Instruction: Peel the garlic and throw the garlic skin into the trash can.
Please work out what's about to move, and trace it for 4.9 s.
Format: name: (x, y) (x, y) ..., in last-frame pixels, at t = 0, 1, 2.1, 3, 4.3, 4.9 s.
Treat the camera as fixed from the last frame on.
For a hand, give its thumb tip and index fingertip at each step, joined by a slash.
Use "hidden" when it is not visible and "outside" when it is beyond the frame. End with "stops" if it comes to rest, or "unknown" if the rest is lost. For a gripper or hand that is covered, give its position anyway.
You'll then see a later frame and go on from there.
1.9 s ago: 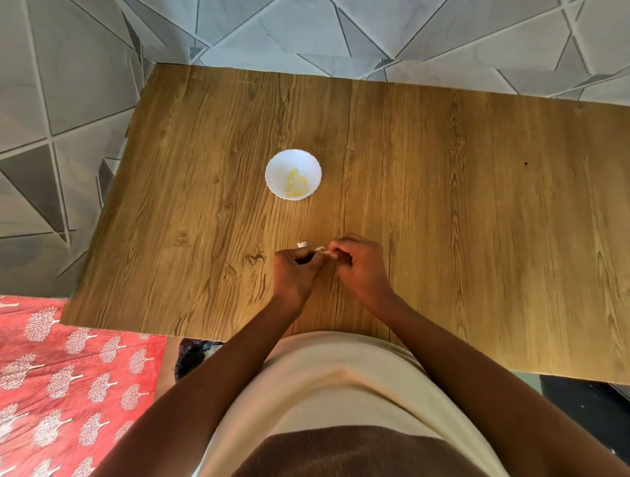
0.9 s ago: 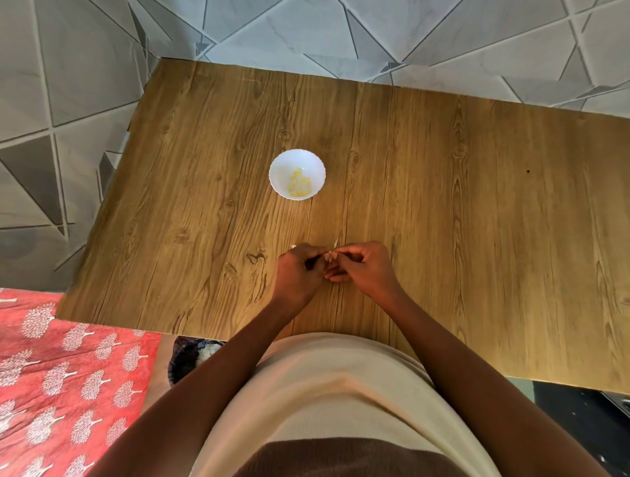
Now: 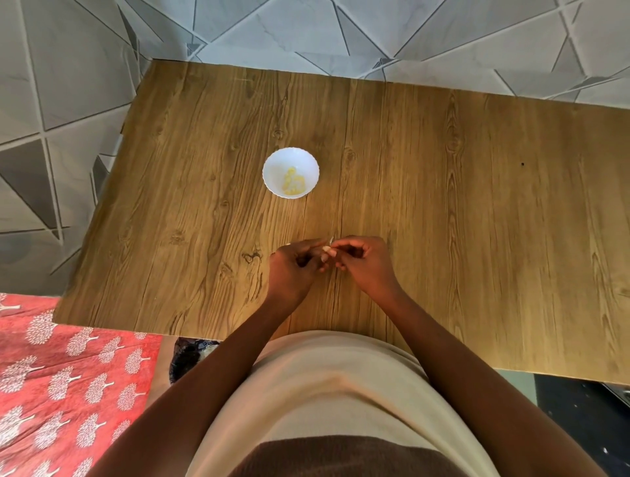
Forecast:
left hand: (323, 256)/(323, 241) (313, 265)/(321, 251) (321, 254)/(326, 251) (318, 263)/(325, 258) (322, 255)/(326, 250) (324, 256)/(325, 247)
right hand: (331, 252)/(329, 244) (333, 255)/(332, 260) (337, 255)/(329, 262) (333, 266)/(331, 266) (333, 256)/(328, 252) (334, 257)/(328, 251)

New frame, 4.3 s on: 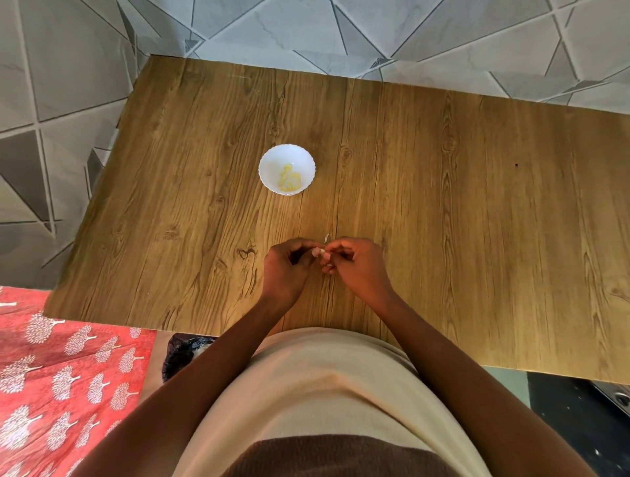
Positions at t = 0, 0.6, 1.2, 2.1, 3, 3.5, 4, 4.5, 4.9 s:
garlic clove: (321, 252) (322, 250) (320, 248) (322, 246) (332, 243) (329, 245) stops
left hand: (317, 252)/(321, 246) (319, 252)/(320, 243) (315, 250)/(316, 242) (317, 245)/(314, 231) (305, 257)/(312, 246) (310, 257)/(316, 249) (320, 251)/(321, 244) stops
right hand: (328, 252)/(323, 249) (329, 253)/(323, 248) (324, 253)/(323, 247) (324, 250)/(323, 243) (335, 246)/(334, 239) (336, 249)/(333, 239) (330, 249)/(328, 238) (329, 251)/(329, 244) (331, 249)/(332, 242)

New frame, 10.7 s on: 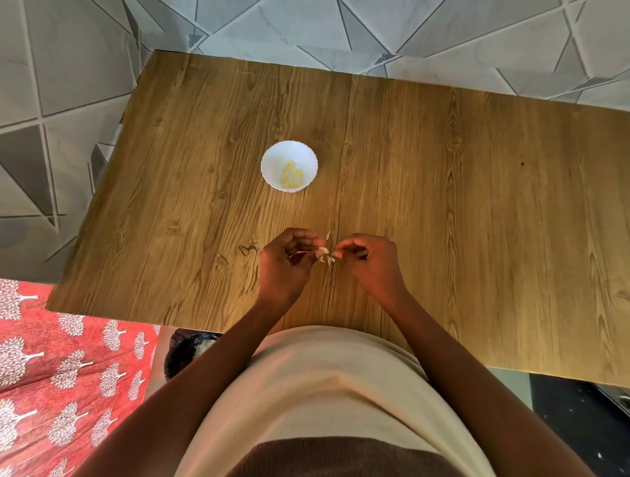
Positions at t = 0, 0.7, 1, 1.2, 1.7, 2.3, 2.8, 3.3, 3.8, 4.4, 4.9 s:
garlic clove: (323, 251) (323, 250) (323, 250) (323, 250) (321, 253) (320, 251) (321, 254) (322, 252) (321, 253) (327, 253) (303, 241)
left hand: (322, 254)/(316, 236) (318, 254)/(315, 238) (321, 254)/(315, 238) (322, 255)/(317, 239) (317, 256)/(313, 241) (318, 253)/(316, 239) (314, 254)/(315, 243) (319, 253)/(315, 241) (315, 256)/(316, 243) (315, 253)/(316, 244) (297, 244)/(292, 232)

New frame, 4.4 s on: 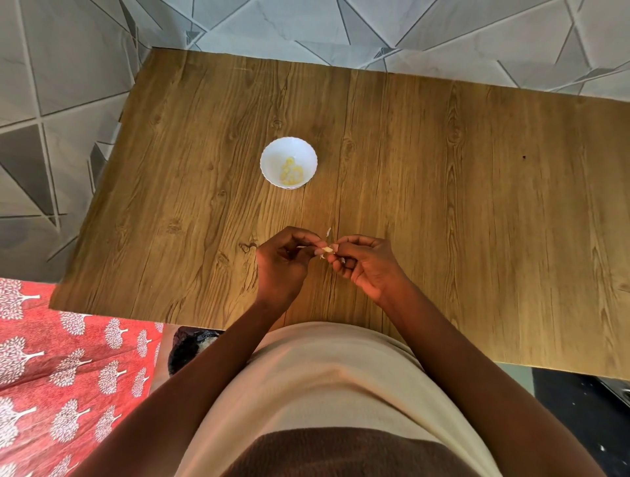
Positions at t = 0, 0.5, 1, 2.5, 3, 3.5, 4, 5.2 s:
garlic clove: (327, 250) (303, 238) (267, 225) stops
garlic skin scraps: hidden hidden (294, 241) hidden hidden (297, 257) (298, 257) (252, 276)
left hand: (315, 249)/(316, 241) (297, 241)/(292, 228) (257, 232)/(258, 222) (275, 252)/(278, 236) unknown
right hand: (332, 251)/(335, 247) (327, 254)/(328, 249) (328, 250)/(330, 246) (331, 290)/(324, 272) unknown

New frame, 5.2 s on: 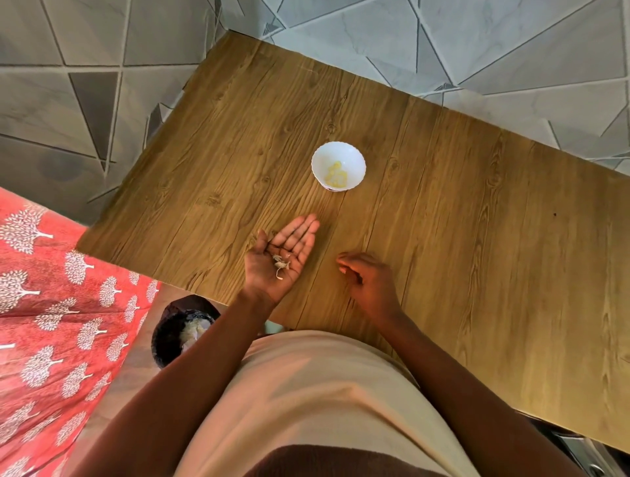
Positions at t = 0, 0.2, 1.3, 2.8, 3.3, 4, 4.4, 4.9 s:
garlic skin scraps: (281, 265) (275, 270) (229, 345) hidden hidden hidden hidden hidden
left hand: (271, 227)/(312, 225) (265, 230)/(308, 230) (199, 305)/(245, 283) (151, 350)/(177, 331) (153, 348)/(181, 334) (153, 347)/(177, 335) (152, 346)/(176, 333) (154, 339)/(177, 333)
right hand: (347, 268)/(338, 258) (343, 272)/(334, 263) (235, 323)/(226, 329) (172, 336)/(173, 330) (170, 340)/(173, 337) (171, 341)/(176, 331) (172, 353)/(168, 345) (170, 345)/(167, 340)

